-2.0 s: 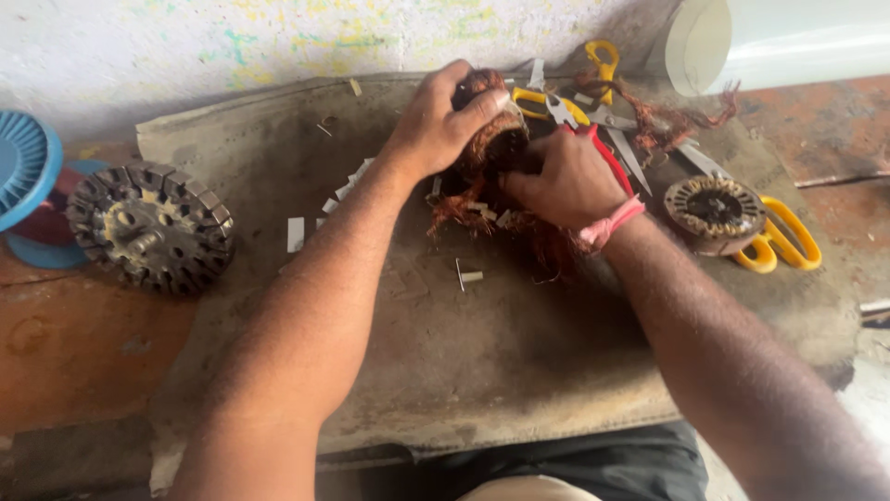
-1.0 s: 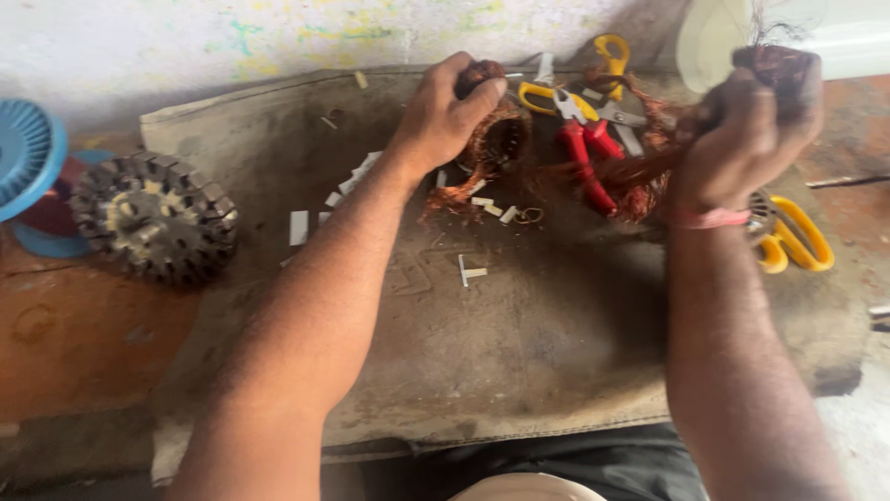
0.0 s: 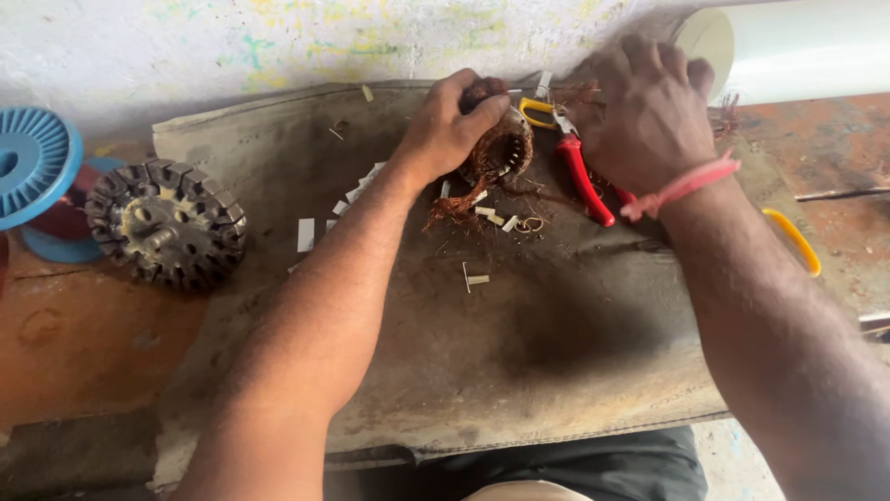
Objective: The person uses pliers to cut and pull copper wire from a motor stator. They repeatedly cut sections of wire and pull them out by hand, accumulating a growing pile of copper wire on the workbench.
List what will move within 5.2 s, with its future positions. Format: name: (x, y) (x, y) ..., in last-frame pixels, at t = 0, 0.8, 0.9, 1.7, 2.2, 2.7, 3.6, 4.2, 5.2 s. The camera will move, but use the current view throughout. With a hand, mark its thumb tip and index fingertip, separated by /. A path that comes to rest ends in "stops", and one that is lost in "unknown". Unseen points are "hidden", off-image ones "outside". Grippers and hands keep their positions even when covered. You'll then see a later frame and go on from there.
motor stator with copper windings: (498, 136) (490, 139) (492, 141) (488, 144) (488, 149) (495, 149) (489, 145) (493, 148) (506, 165)
large tangled copper wire bundle: (666, 119) (647, 139) stops
small twisted copper wire bundle: (453, 209) (433, 230) (435, 233) (514, 193) (522, 231) (531, 223) (538, 233) (543, 238) (585, 254)
left hand: (502, 106)/(487, 108) (504, 110)/(487, 118) (507, 111)/(485, 119) (506, 114)/(484, 110) (503, 114)/(463, 98) (521, 121)/(484, 119) (505, 120)/(473, 118) (512, 125)/(474, 138) (485, 149)/(490, 150)
right hand: (571, 115)/(592, 61) (467, 241)/(437, 214) (460, 238)/(433, 206) (538, 230)/(516, 215) (501, 223)/(513, 197) (525, 227)/(507, 205) (526, 218)/(519, 195) (523, 222)/(500, 189) (555, 161)/(541, 101)

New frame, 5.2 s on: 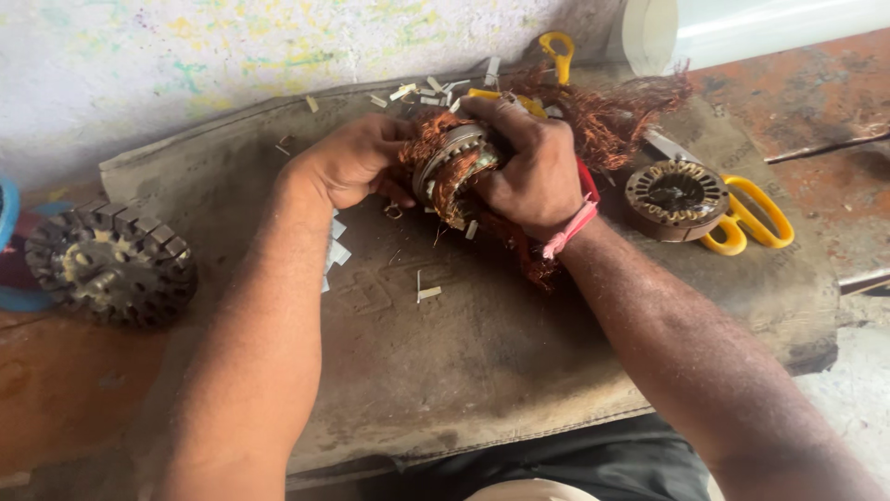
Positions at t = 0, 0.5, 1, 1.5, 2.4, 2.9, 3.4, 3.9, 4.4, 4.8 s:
motor stator with copper windings: (451, 164) (449, 171) (454, 166) (449, 153) (450, 157) (455, 159) (451, 160) (456, 165) (453, 154) (439, 133)
red-handled cutting pliers: (585, 178) (585, 178) (585, 178) (585, 178) (529, 139) (537, 159) (539, 237) (495, 220) (468, 211) (483, 211)
small twisted copper wire bundle: (530, 255) (541, 258) (531, 258) (481, 253) (431, 304) stops
left hand: (428, 149)/(439, 148) (451, 169)/(472, 146) (449, 142)/(460, 124) (458, 112)/(467, 103) (458, 134)/(452, 127) (456, 128)/(453, 124) (454, 136)/(456, 134) (470, 149)/(463, 144) (472, 147)/(453, 135) (431, 102)/(434, 104)
right hand: (497, 156)/(473, 94) (480, 153)/(468, 101) (490, 161)/(468, 110) (464, 163)/(464, 107) (564, 148)/(579, 154) (621, 188)/(597, 97) (603, 254)/(582, 247) (504, 235)/(543, 220) (483, 252)/(504, 221) (484, 192)/(486, 198)

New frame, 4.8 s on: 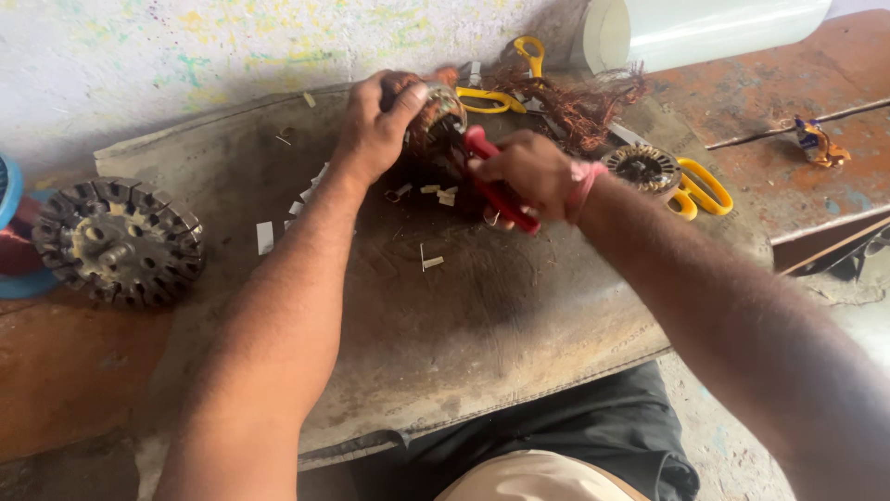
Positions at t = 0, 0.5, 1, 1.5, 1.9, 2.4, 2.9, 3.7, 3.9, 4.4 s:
motor stator with copper windings: (431, 120) (441, 127) (444, 126) (445, 128) (448, 128) (441, 124) (436, 123) (430, 111) (436, 117) (432, 120)
red-handled cutting pliers: (487, 164) (466, 162) (489, 161) (476, 155) (468, 166) (504, 176) (544, 150) (520, 198) stops
small twisted copper wire bundle: (477, 195) (477, 195) (477, 195) (477, 195) (477, 195) (477, 195) (477, 195) (457, 169) (457, 151) hidden
left hand: (427, 90)/(425, 95) (447, 103)/(434, 101) (454, 103)/(439, 103) (463, 108)/(424, 75) (462, 106)/(424, 78) (440, 93)/(428, 93) (435, 91)/(429, 95) (435, 88)/(435, 93) (432, 85)/(431, 95) (436, 91)/(433, 98)
right hand: (474, 168)/(473, 177) (473, 198)/(486, 177) (514, 200)/(522, 184) (487, 197)/(510, 163) (510, 197)/(495, 178) (504, 212)/(527, 213) (534, 184)/(539, 189) (445, 147)/(446, 136) (455, 134)/(443, 127) (461, 153)/(475, 149)

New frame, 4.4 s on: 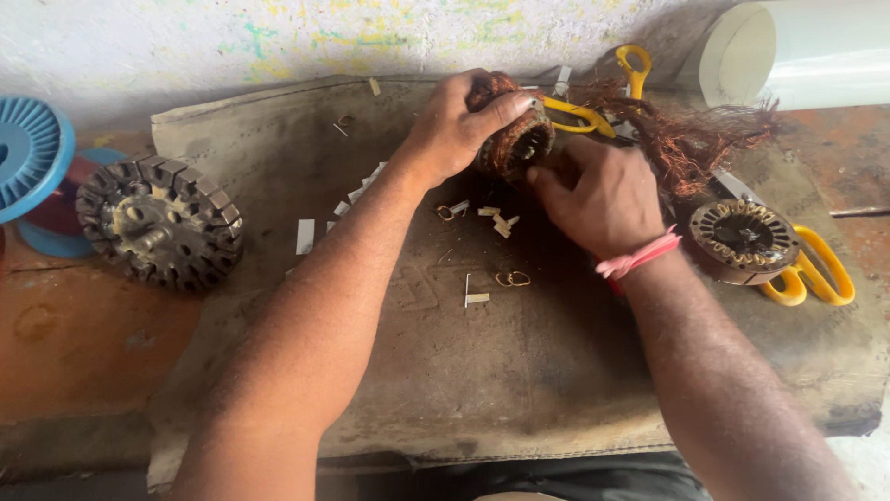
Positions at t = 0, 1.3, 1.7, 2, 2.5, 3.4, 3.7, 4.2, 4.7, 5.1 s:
red-handled cutting pliers: (615, 283) (615, 283) (615, 283) hidden hidden hidden (601, 218) (624, 196) (628, 193) (574, 191)
small twisted copper wire bundle: hidden hidden hidden hidden hidden (561, 195) (555, 226) stops
left hand: (525, 103)/(518, 105) (540, 111)/(521, 106) (530, 107)/(518, 105) (532, 110)/(519, 106) (528, 106)/(521, 120) (534, 112)/(516, 121) (526, 108)/(519, 120) (527, 109)/(520, 113) (532, 122)/(508, 109) (535, 129)/(512, 131)
right hand: (538, 175)/(555, 172) (535, 181)/(553, 182) (528, 192)/(540, 186) (528, 196)/(542, 187) (531, 192)/(548, 182) (535, 193)/(559, 165) (592, 249)/(620, 236) (630, 232)/(637, 234) (629, 231)/(655, 203) (587, 221)/(622, 193)

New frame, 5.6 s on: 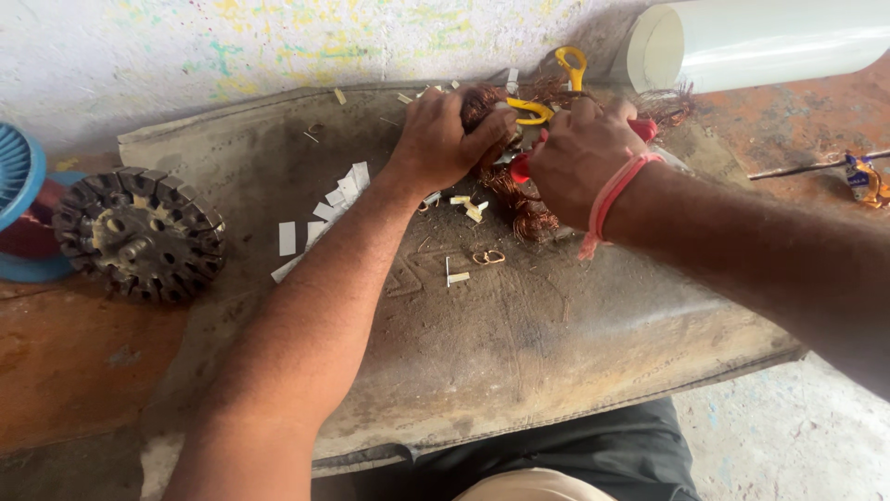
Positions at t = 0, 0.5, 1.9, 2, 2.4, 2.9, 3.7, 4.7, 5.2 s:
red-handled cutting pliers: (540, 157) (526, 166) (546, 168) (547, 180) (636, 221) (658, 222) (575, 223) stops
small twisted copper wire bundle: (528, 214) (528, 214) (500, 190) (502, 199) (546, 165) (516, 169) (516, 169) hidden hidden
left hand: (505, 120)/(487, 105) (506, 118)/(488, 101) (487, 104)/(488, 110) (488, 104)/(487, 108) (484, 97)/(473, 96) (484, 95)/(475, 96) (485, 96)/(470, 95) (496, 102)/(480, 98) (496, 100)/(479, 98)
right hand: (548, 188)/(564, 164) (579, 209)/(545, 174) (543, 214)/(550, 212) (545, 217)/(557, 222) (621, 234)/(608, 227) (637, 242)/(632, 245) (513, 231)/(500, 207) (501, 161)/(508, 152) (490, 161)/(496, 151)

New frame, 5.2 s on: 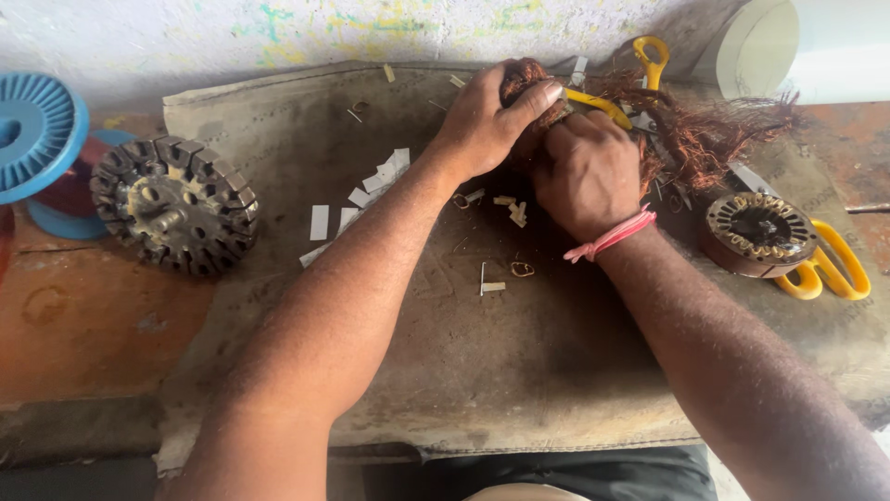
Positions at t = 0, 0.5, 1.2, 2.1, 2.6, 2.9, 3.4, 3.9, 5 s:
small twisted copper wire bundle: hidden hidden hidden hidden hidden hidden (577, 197) (581, 170) (545, 181)
left hand: (554, 90)/(534, 84) (553, 92)/(531, 81) (555, 85)/(542, 82) (555, 83)/(555, 90) (554, 88)/(539, 81) (556, 84)/(533, 74) (553, 90)/(536, 92) (551, 90)/(529, 91) (541, 85)/(524, 92)
right hand: (538, 159)/(546, 148) (562, 134)/(575, 136) (551, 152)/(551, 149) (552, 140)/(545, 143) (550, 148)/(556, 145) (548, 146)/(552, 146) (610, 135)/(598, 137) (663, 100)/(652, 97) (552, 157)/(560, 145)

